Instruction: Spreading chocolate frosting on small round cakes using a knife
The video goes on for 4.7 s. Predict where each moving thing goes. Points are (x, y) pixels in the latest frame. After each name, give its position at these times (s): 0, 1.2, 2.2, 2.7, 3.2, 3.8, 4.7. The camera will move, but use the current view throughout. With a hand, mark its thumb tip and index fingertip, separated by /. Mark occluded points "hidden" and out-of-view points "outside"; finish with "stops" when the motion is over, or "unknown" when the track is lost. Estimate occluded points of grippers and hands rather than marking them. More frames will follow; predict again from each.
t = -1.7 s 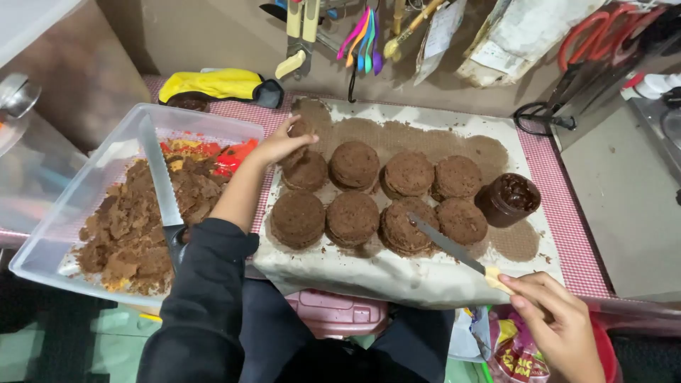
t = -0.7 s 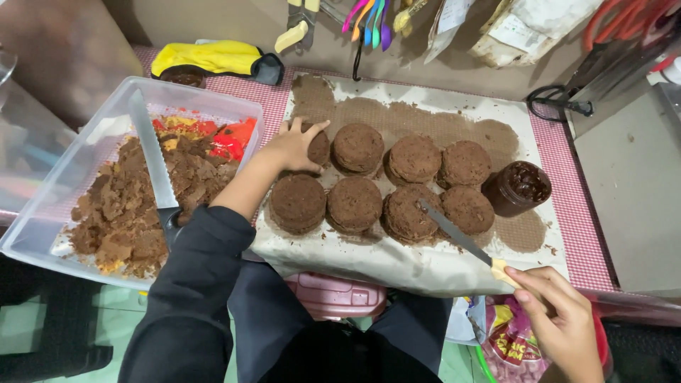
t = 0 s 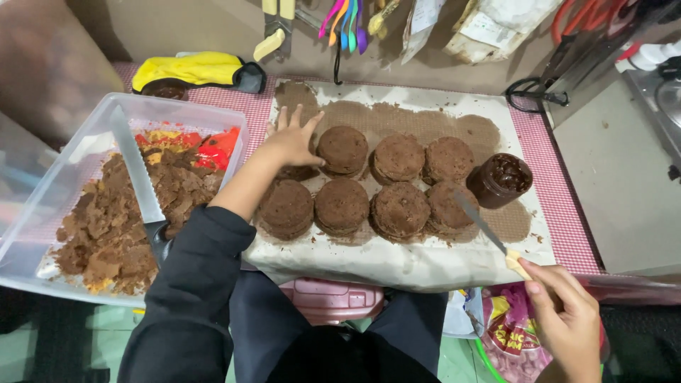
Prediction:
frosting spatula with cream handle: (501, 247) (568, 263) (582, 212) (564, 198) (554, 193) (573, 198) (545, 188)
round chocolate cake layer: (343, 148) (348, 147) (333, 110) (354, 121) (329, 172) (310, 179) (293, 190)
left hand: (325, 166)/(322, 111) (357, 169)/(366, 132) (294, 98)/(339, 84) (316, 110)/(351, 96) (282, 155)/(330, 131) (280, 170)/(303, 153) (265, 185)/(290, 157)
right hand: (529, 282)/(524, 262) (581, 293)/(581, 276) (611, 232)/(603, 229) (590, 204)/(593, 204) (576, 213)/(575, 208) (585, 220)/(589, 215) (562, 199)/(557, 205)

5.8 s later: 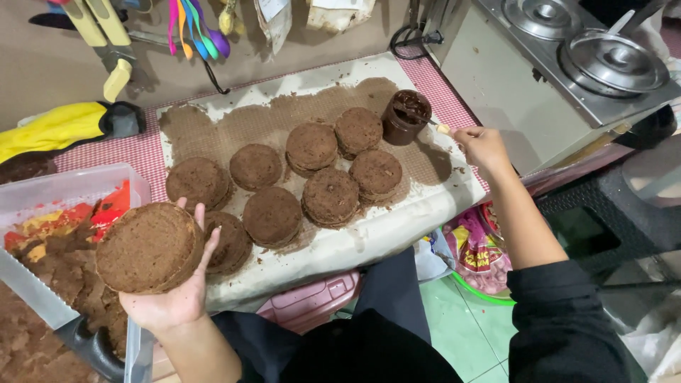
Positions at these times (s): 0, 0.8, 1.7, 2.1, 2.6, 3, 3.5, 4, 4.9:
frosting spatula with cream handle: (434, 124) (451, 105) (440, 107) (438, 112) (438, 113) (452, 112) (456, 111) stops
round chocolate cake layer: (150, 248) (137, 261) (139, 254) (133, 253) (134, 259) (135, 257) (136, 255) (139, 257) (145, 248)
jar of chocolate frosting: (405, 117) (405, 117) (405, 117) (409, 128) (409, 127) (413, 127) (416, 127) (417, 128) (405, 125)
left hand: (112, 260)/(153, 206) (100, 279)/(130, 224) (100, 263)/(136, 209) (92, 264)/(128, 211) (95, 267)/(130, 215) (94, 268)/(131, 215) (98, 265)/(135, 215) (97, 268)/(135, 217) (104, 255)/(147, 208)
right hand: (451, 130)/(448, 136) (467, 105)/(471, 112) (447, 99)/(468, 109) (441, 111)/(478, 109) (446, 104)/(456, 108) (479, 100)/(476, 111) (484, 99)/(484, 112) (495, 100)/(490, 109) (490, 132)/(496, 155)

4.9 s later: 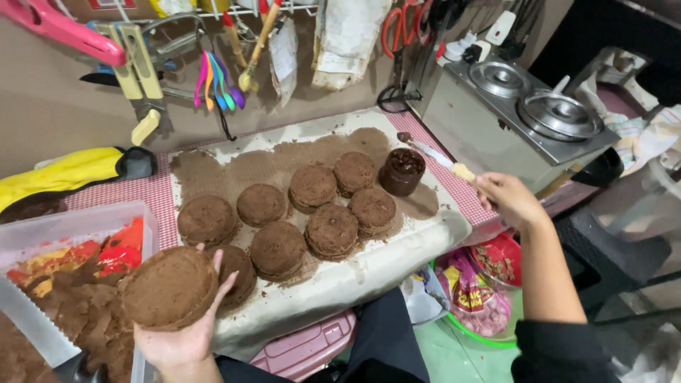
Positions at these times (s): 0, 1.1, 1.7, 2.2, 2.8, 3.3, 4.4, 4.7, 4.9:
frosting spatula with cream handle: (447, 163) (336, 264) (312, 312) (348, 289) (366, 278) (372, 267) (354, 272) (338, 295) (336, 308)
round chocolate cake layer: (170, 288) (246, 272) (241, 273) (259, 278) (257, 295) (252, 305) (244, 300) (243, 298) (237, 295)
left hand: (133, 296)/(175, 250) (201, 298)/(210, 254) (203, 300)/(200, 260) (210, 284)/(241, 251) (207, 283)/(257, 256) (203, 290)/(254, 260) (189, 304)/(233, 261) (194, 327)/(205, 271) (191, 326)/(198, 272)
right hand: (473, 179)/(481, 199) (379, 288)/(364, 268) (361, 330)/(340, 310) (391, 303)/(370, 286) (419, 285)/(393, 274) (422, 273)/(398, 260) (402, 292)/(383, 272) (384, 317)/(364, 295) (387, 329)/(362, 306)

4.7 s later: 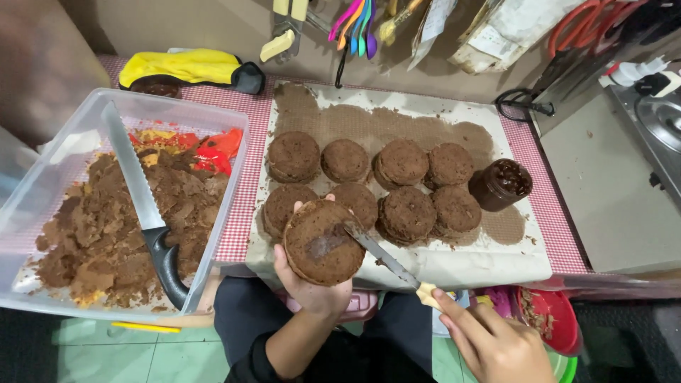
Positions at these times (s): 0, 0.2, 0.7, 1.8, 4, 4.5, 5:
frosting spatula with cream handle: (409, 279) (404, 291) (386, 280) (367, 305) (539, 182) (536, 183) (560, 205)
left hand: (276, 249)/(300, 203) (274, 247)/(293, 201) (286, 269)/(274, 215) (285, 265)/(272, 218) unknown
right hand: (448, 321)/(439, 292) (448, 334)/(435, 302) (422, 328)/(415, 301) (416, 343)/(404, 313) (556, 191)/(558, 184) (553, 194)/(554, 195) (575, 239)/(581, 229)

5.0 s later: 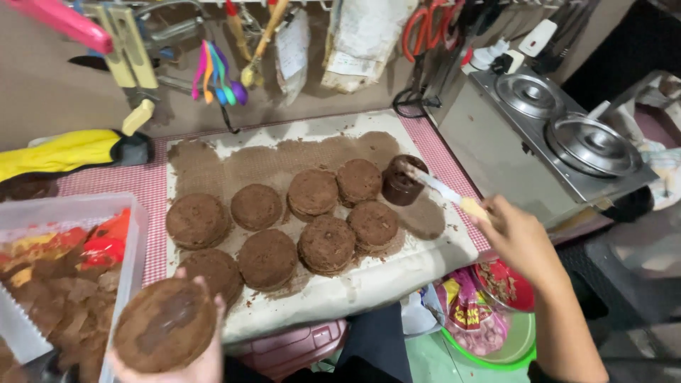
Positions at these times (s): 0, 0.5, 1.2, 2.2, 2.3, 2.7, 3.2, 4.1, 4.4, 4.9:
frosting spatula with cream handle: (452, 197) (333, 311) (341, 335) (336, 332) (327, 332) (332, 334) (294, 372) (344, 335) (327, 363) (310, 356)
round chocolate cake layer: hidden (231, 328) (221, 331) (224, 358) (229, 357) (220, 354) (224, 346) (216, 347) (207, 346) (212, 331)
right hand: (472, 225)/(476, 213) (368, 333)/(354, 314) (390, 363)/(369, 338) (380, 353)/(362, 335) (377, 341)/(354, 331) (376, 355)/(359, 338) (350, 379)/(324, 370) (394, 353)/(375, 335) (381, 373)/(357, 359) (361, 377)/(339, 355)

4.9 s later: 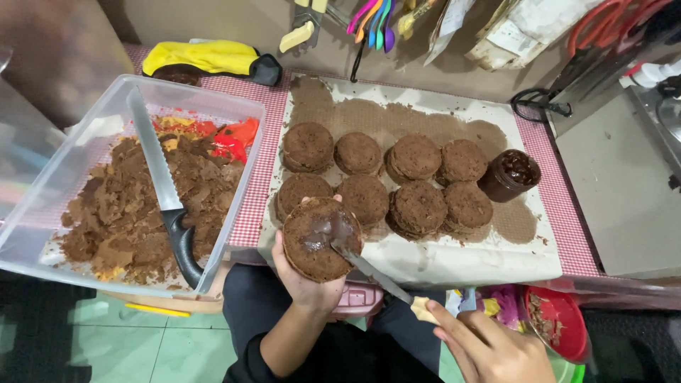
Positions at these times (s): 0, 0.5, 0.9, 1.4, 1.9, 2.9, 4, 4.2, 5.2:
frosting spatula with cream handle: (401, 294) (397, 269) (415, 258) (374, 276) (388, 271) (411, 265) (380, 269) (375, 277) (383, 286)
round chocolate cake layer: (322, 239) (333, 225) (336, 221) (334, 219) (338, 222) (346, 231) (329, 226) (327, 224) (321, 221)
left hand: (280, 231)/(310, 199) (292, 222)/(318, 190) (295, 218)/(320, 190) (302, 230)/(297, 194) (299, 222)/(313, 188) (307, 216)/(339, 194) (308, 246)/(287, 208) (304, 246)/(285, 207) (284, 236)/(285, 195)
right hand: (445, 330)/(434, 302) (431, 305)/(425, 281) (451, 302)/(443, 278) (414, 314)/(406, 287) (427, 304)/(417, 278) (450, 299)/(440, 273) (413, 310)/(405, 281) (411, 317)/(403, 288) (431, 320)/(414, 293)

